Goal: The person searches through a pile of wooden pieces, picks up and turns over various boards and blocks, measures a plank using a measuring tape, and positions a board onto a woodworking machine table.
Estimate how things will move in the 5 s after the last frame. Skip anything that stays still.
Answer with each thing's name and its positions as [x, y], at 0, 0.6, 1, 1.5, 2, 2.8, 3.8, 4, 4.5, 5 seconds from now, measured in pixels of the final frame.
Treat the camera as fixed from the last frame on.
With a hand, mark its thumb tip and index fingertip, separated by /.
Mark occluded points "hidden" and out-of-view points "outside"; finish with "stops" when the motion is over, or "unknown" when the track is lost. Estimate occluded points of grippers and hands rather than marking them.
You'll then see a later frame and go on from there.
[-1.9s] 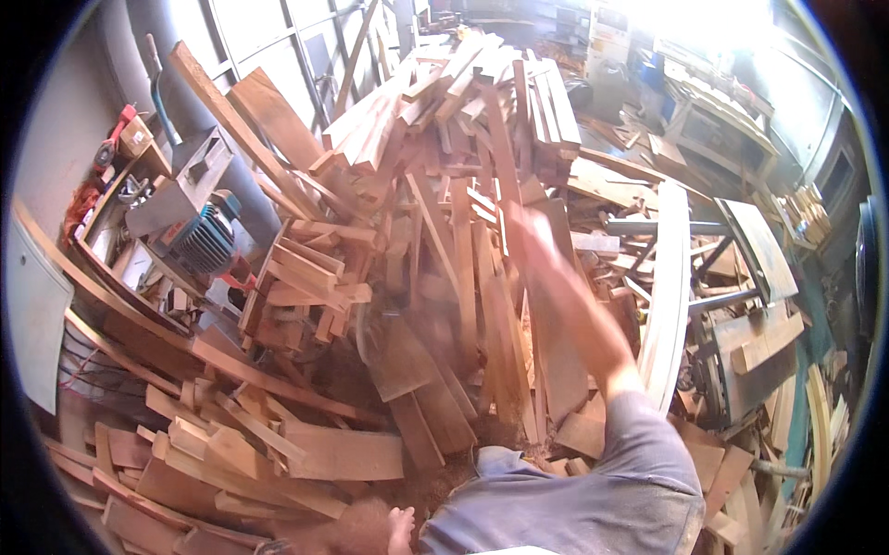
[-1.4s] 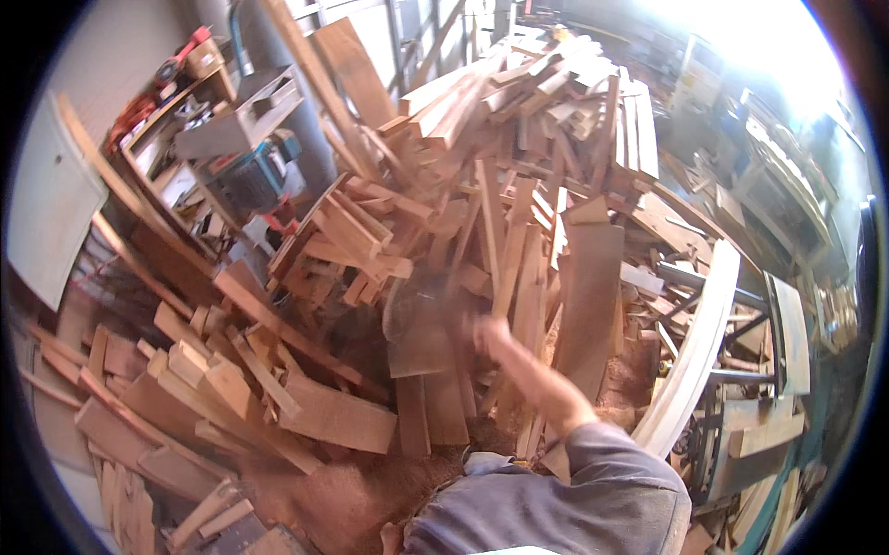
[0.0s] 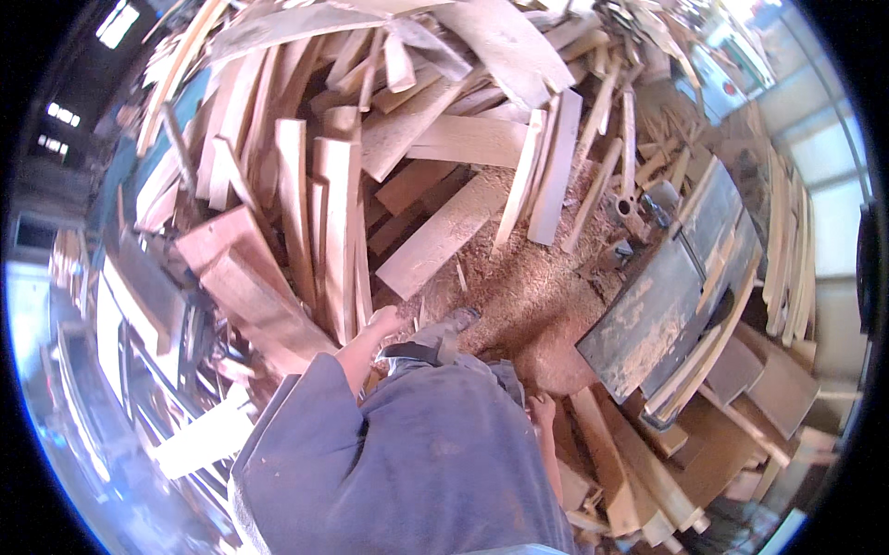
long rough-edged wooden plank: [360, 257] [360, 257] [360, 257] [360, 257] [360, 257] [378, 254] [409, 136] [446, 167] [481, 247] [445, 296]
wide pale wooden board: [335, 236] [335, 236] [335, 236] [335, 236] [335, 236] [335, 236] [363, 238] [378, 252] [393, 258] [389, 270]
left hand: [405, 319]/[396, 315] [407, 366]/[400, 370] [401, 389]/[395, 393] [362, 350]/[361, 353] [392, 393]/[386, 398] [514, 440]/[518, 444] [405, 362]/[409, 363] [389, 271]/[411, 273] [419, 229]/[425, 238] [407, 302]/[405, 319]
right hand: [529, 391]/[530, 387] [541, 390]/[543, 386] [547, 392]/[550, 391] [518, 354]/[521, 356] [464, 266]/[464, 269] [363, 112]/[373, 115] [408, 129]/[416, 130] [443, 163]/[452, 162] [497, 229]/[501, 220] [492, 263]/[499, 258]

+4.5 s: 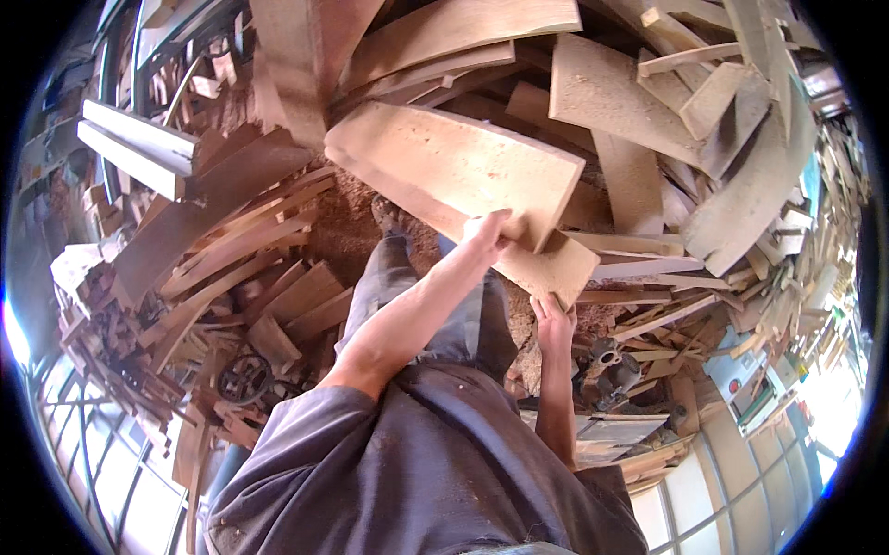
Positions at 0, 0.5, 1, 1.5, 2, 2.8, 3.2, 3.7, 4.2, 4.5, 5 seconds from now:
long rough-edged wooden plank: [521, 259] [450, 247] [410, 270] [366, 297] [337, 184] [325, 260] [318, 315] [328, 334] [380, 316] [382, 317] [372, 328]
wide pale wooden board: [458, 166] [461, 146] stops
left hand: [511, 205]/[503, 210] [421, 228]/[401, 228] [381, 249]/[390, 247] [316, 269]/[344, 264] [309, 311]/[312, 314] [320, 294]/[324, 289] [314, 299]/[314, 301] [326, 301]/[321, 305] [332, 284]/[357, 280] [342, 287]/[358, 282] [345, 297]/[359, 294]
right hand: [549, 295]/[559, 283] [512, 327]/[520, 319] [468, 374]/[484, 344] [348, 421]/[329, 411] [267, 190]/[306, 142] [317, 321]/[320, 287] [355, 394]/[347, 384] [343, 416]/[343, 403] [359, 427]/[350, 420] stops

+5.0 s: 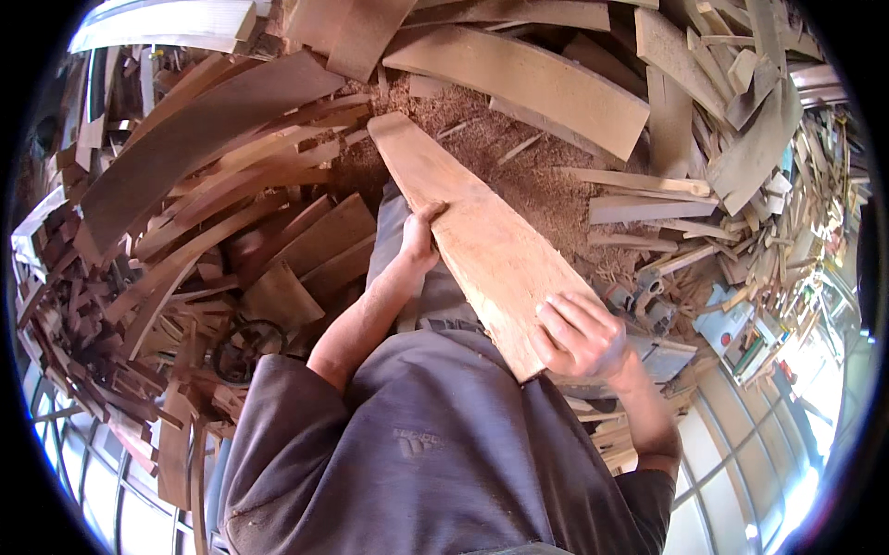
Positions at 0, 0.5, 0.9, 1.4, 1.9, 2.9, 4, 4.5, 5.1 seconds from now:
long rough-edged wooden plank: [479, 239] [476, 239] [468, 245] [564, 253] [591, 241] [595, 229] [533, 220] [523, 228] [517, 223]
left hand: [443, 202]/[453, 202] [440, 192]/[449, 194] [457, 187]/[454, 194] [488, 192]/[496, 194] [299, 203]/[294, 208] [348, 199]/[339, 202] [590, 337]/[631, 277] [602, 357]/[611, 318] [582, 353]/[583, 304]
right hand: [546, 328]/[545, 328] [545, 322]/[544, 319] [527, 369]/[554, 348] [637, 317]/[664, 319] [699, 297]/[701, 303] [715, 282]/[702, 274] [600, 322]/[641, 318] [587, 338]/[631, 328] [566, 348]/[613, 326]

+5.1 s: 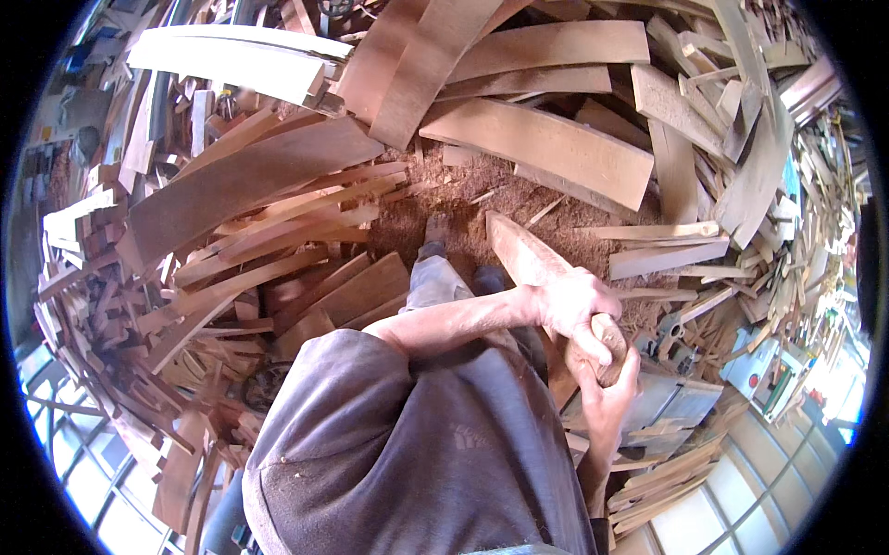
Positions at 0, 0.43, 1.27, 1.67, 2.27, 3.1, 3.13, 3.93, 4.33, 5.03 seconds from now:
long rough-edged wooden plank: [539, 266] [515, 265] [261, 229] [258, 192] [269, 196] stops
short thick wooden plank: [435, 62] [435, 62] [435, 62] [435, 62] [435, 62] [435, 62] [435, 62] [452, 36] [451, 47] [430, 94]
left hand: [602, 359]/[600, 318] [522, 317]/[482, 241] [171, 298]/[176, 300] [193, 230]/[195, 227] [474, 178]/[464, 183] [432, 209]/[425, 214] [436, 203]/[428, 207] outside outside [491, 56]/[477, 42]
right hand: [588, 358]/[628, 335] [517, 320]/[521, 253] [525, 244]/[517, 231] [583, 271]/[582, 260] [568, 300]/[570, 298] [609, 242]/[607, 239] [608, 244]/[606, 241] [547, 307]/[543, 309] [511, 347]/[509, 350] [568, 174]/[557, 180]

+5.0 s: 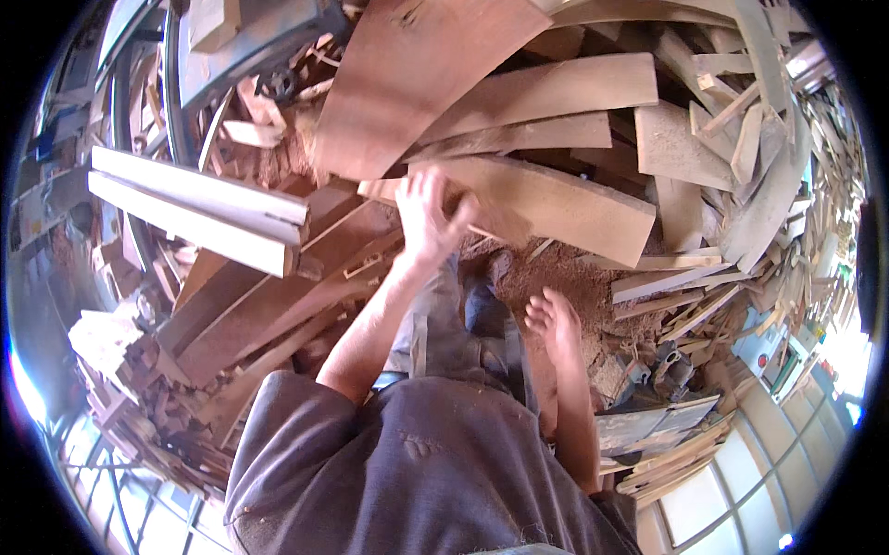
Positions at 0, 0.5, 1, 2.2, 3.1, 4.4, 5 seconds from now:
short thick wooden plank: [410, 194] [435, 261] [432, 270] [554, 358] [525, 349] [508, 322] [507, 321]
left hand: [468, 199]/[448, 177] [461, 289]/[448, 280] [423, 242]/[423, 243] [547, 367]/[553, 366] [523, 378]/[522, 377] [497, 317]/[509, 317] [497, 318]/[511, 318]
right hand: [556, 295]/[546, 296] [516, 311]/[500, 316] [503, 321]/[488, 322] [642, 424]/[634, 405] [576, 408]/[568, 397] [569, 394]/[541, 380] [560, 392]/[545, 375]

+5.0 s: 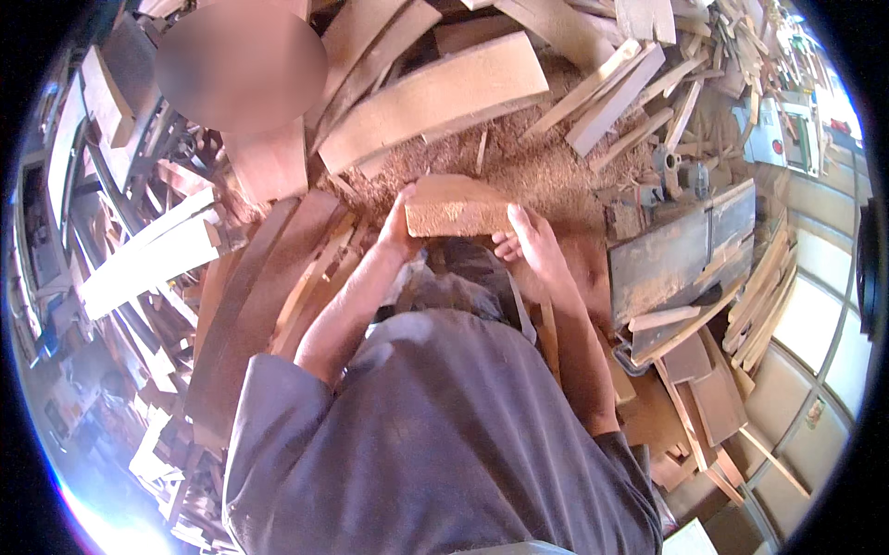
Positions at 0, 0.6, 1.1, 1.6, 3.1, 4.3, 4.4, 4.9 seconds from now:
short thick wooden plank: [458, 207] [443, 204] [384, 192] [364, 196] [289, 290] [296, 262] stops
left hand: [409, 182]/[435, 183] [444, 247]/[445, 199] [357, 232]/[320, 210] [330, 233]/[301, 219] [243, 351]/[241, 358] [381, 289]/[380, 296] [383, 324]/[384, 330] [421, 361]/[421, 367]
right hand: [514, 202]/[502, 210] [489, 214]/[480, 217] [531, 266]/[524, 267] [519, 305]/[517, 299] [529, 234]/[529, 221] [542, 122]/[550, 128] [536, 102]/[552, 105] [522, 72]/[527, 71]

